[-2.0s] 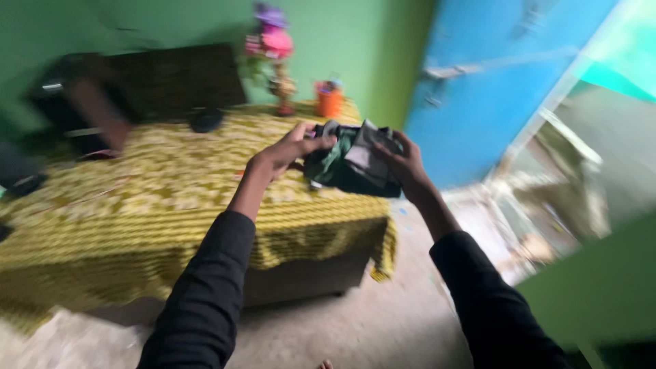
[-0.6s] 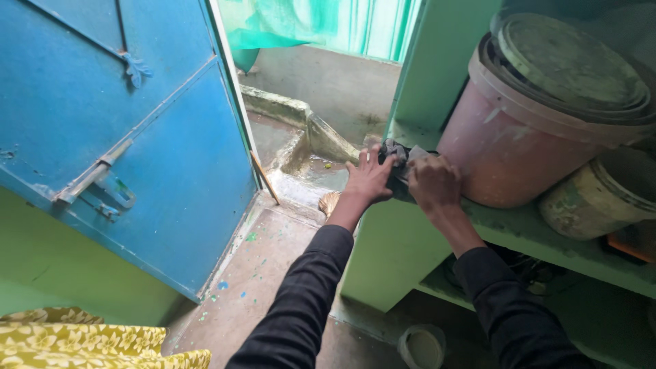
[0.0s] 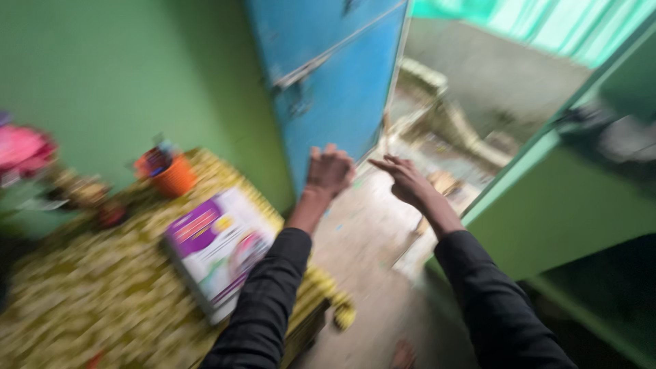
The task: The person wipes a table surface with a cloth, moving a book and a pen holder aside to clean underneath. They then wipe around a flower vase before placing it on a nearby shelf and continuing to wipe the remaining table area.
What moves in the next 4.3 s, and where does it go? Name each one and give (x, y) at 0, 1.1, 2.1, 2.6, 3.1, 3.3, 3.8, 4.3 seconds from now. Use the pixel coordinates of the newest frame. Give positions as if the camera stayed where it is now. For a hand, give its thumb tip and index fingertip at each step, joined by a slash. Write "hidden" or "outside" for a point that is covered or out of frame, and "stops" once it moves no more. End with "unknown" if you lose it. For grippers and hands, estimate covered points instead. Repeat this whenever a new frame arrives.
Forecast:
stack of books with purple and white cover: (219, 251) (225, 235) outside outside stops
left hand: (351, 169)/(346, 171) (216, 231)/(215, 230) outside (82, 329)/(75, 311) (107, 289)/(87, 275) (113, 283)/(102, 268) (134, 289)/(116, 275) (139, 309)/(123, 290)
right hand: (397, 180)/(373, 156) (249, 214)/(266, 198) outside/(75, 368) (100, 318)/(97, 309) (235, 217)/(245, 203) (218, 238)/(204, 219) (249, 234)/(258, 218) (272, 261)/(282, 241)

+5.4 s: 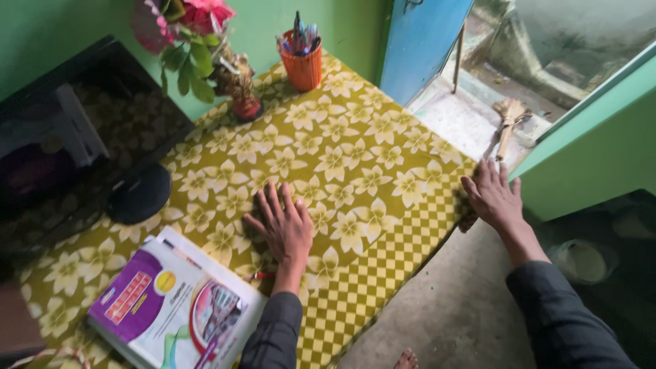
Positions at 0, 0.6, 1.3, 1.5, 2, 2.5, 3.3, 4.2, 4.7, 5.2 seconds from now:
green cloth with black strap: hidden hidden hidden hidden hidden outside outside outside (526, 50) (350, 158)
left hand: (297, 202)/(283, 183) (277, 204)/(262, 181) (252, 199)/(236, 182) (254, 202)/(242, 181) (257, 202)/(247, 182) (396, 132)/(390, 132) outside outside/(630, 13) (443, 33)/(430, 43) (289, 178)/(273, 161)
right hand: (461, 178)/(477, 157) (382, 165)/(392, 139) (371, 131)/(380, 108) (298, 191)/(273, 175) (413, 140)/(413, 128) (525, 140)/(534, 153) outside outside/(643, 37) (462, 96)/(482, 73) (375, 177)/(358, 162)

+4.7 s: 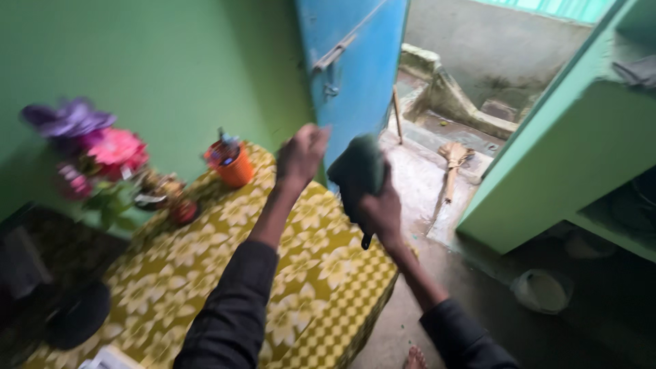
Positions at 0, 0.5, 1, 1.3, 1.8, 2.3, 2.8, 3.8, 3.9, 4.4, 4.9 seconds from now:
green cloth with black strap: (359, 176) (249, 275) (221, 321) (380, 226) (260, 332) (261, 329) (147, 334) (150, 294) (147, 266) (152, 277) (259, 200)
left hand: (326, 141)/(321, 147) (217, 286)/(200, 271) (219, 284)/(204, 267) (227, 282)/(213, 267) (254, 323)/(232, 301) (248, 318)/(235, 299) (210, 327)/(185, 301) (202, 312)/(190, 296) (197, 308)/(187, 292) (191, 304)/(184, 288) (195, 304)/(187, 282)
right hand: (353, 193)/(369, 167) (305, 266)/(285, 255) (304, 304)/(281, 293) (405, 237)/(409, 216) (323, 315)/(301, 295) (325, 314)/(312, 301) (236, 315)/(212, 290) (212, 279)/(236, 257) (219, 262)/(230, 241) (217, 295)/(219, 248) (303, 209)/(296, 178)

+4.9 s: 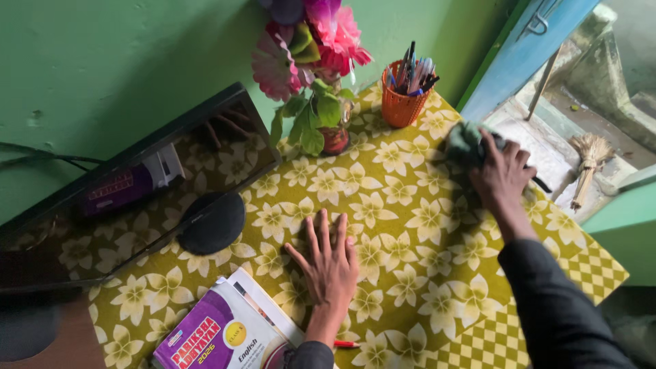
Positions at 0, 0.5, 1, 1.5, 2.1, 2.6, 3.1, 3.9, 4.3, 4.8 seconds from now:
green cloth with black strap: (472, 148) (358, 205) (462, 134) (379, 205) (429, 240) (406, 257) (540, 217) (616, 240) (457, 317) (578, 264)
left hand: (347, 239)/(341, 212) (355, 227)/(340, 195) (359, 219)/(335, 190) (351, 226)/(337, 190) (357, 220)/(343, 197) (359, 250)/(340, 227) (365, 249)/(342, 224) (365, 253)/(356, 231) (394, 300)/(398, 277) (420, 333)/(408, 297)
right hand: (474, 168)/(481, 129) (358, 229)/(360, 188) (464, 146)/(468, 113) (399, 219)/(387, 189) (434, 255)/(434, 230) (413, 281)/(406, 244) (536, 240)/(545, 199) (618, 258)/(626, 223) (458, 340)/(467, 309) (594, 281)/(584, 248)

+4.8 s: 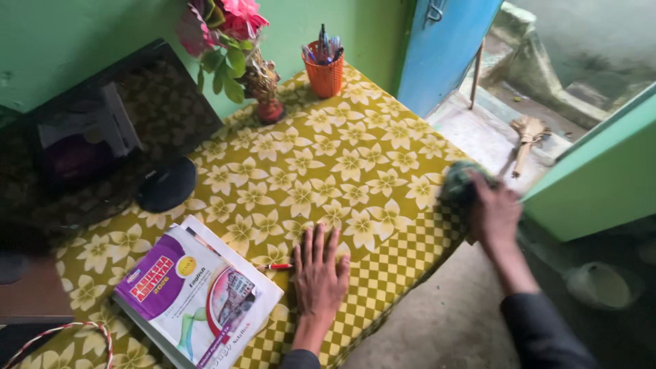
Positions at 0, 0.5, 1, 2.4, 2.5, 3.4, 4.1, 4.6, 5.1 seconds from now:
green cloth with black strap: (463, 186) (377, 250) (458, 177) (402, 133) (424, 124) (352, 121) (383, 87) (370, 94) (336, 102)
orange pen holder with pens: (324, 74) (324, 74) (324, 74) (324, 74) (324, 74) (324, 74) (324, 74) (319, 76) (230, 160)
left hand: (342, 254)/(330, 226) (344, 255)/(332, 225) (342, 254)/(332, 225) (319, 202)/(306, 177) (320, 202)/(307, 177) (302, 169)/(292, 153) (322, 123)/(289, 104) (337, 84)/(311, 70) (258, 172)/(234, 159)
right hand: (477, 198)/(464, 171) (392, 265)/(373, 242) (465, 190)/(461, 158) (408, 143)/(409, 119) (423, 129)/(426, 107) (354, 142)/(374, 116) (385, 102)/(385, 75) (370, 113)/(371, 81) (339, 114)/(335, 88)

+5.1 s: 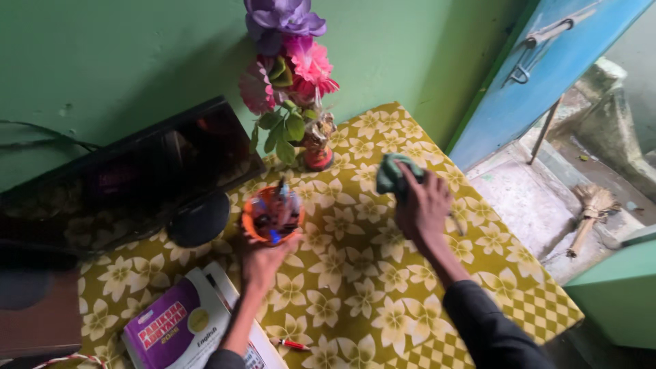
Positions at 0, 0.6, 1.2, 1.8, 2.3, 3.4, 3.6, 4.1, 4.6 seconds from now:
green cloth with black strap: (398, 175) (360, 206) (398, 115) (419, 97) (396, 101) (350, 177) (363, 175) (412, 194) (485, 239)
orange pen holder with pens: (273, 218) (259, 227) stops
left hand: (299, 237)/(277, 215) (354, 206)/(338, 182) (366, 189)/(354, 167) (376, 167)/(358, 154) (376, 147)/(356, 126) (354, 207)/(336, 185) (355, 203)/(337, 180) (354, 193)/(341, 174) (377, 263)/(365, 238)
right hand: (399, 188)/(400, 161) (368, 226)/(354, 194) (400, 125)/(405, 101) (411, 117)/(417, 92) (402, 116)/(399, 92) (349, 199)/(351, 165) (378, 190)/(376, 159) (432, 210)/(424, 186) (479, 255)/(494, 223)

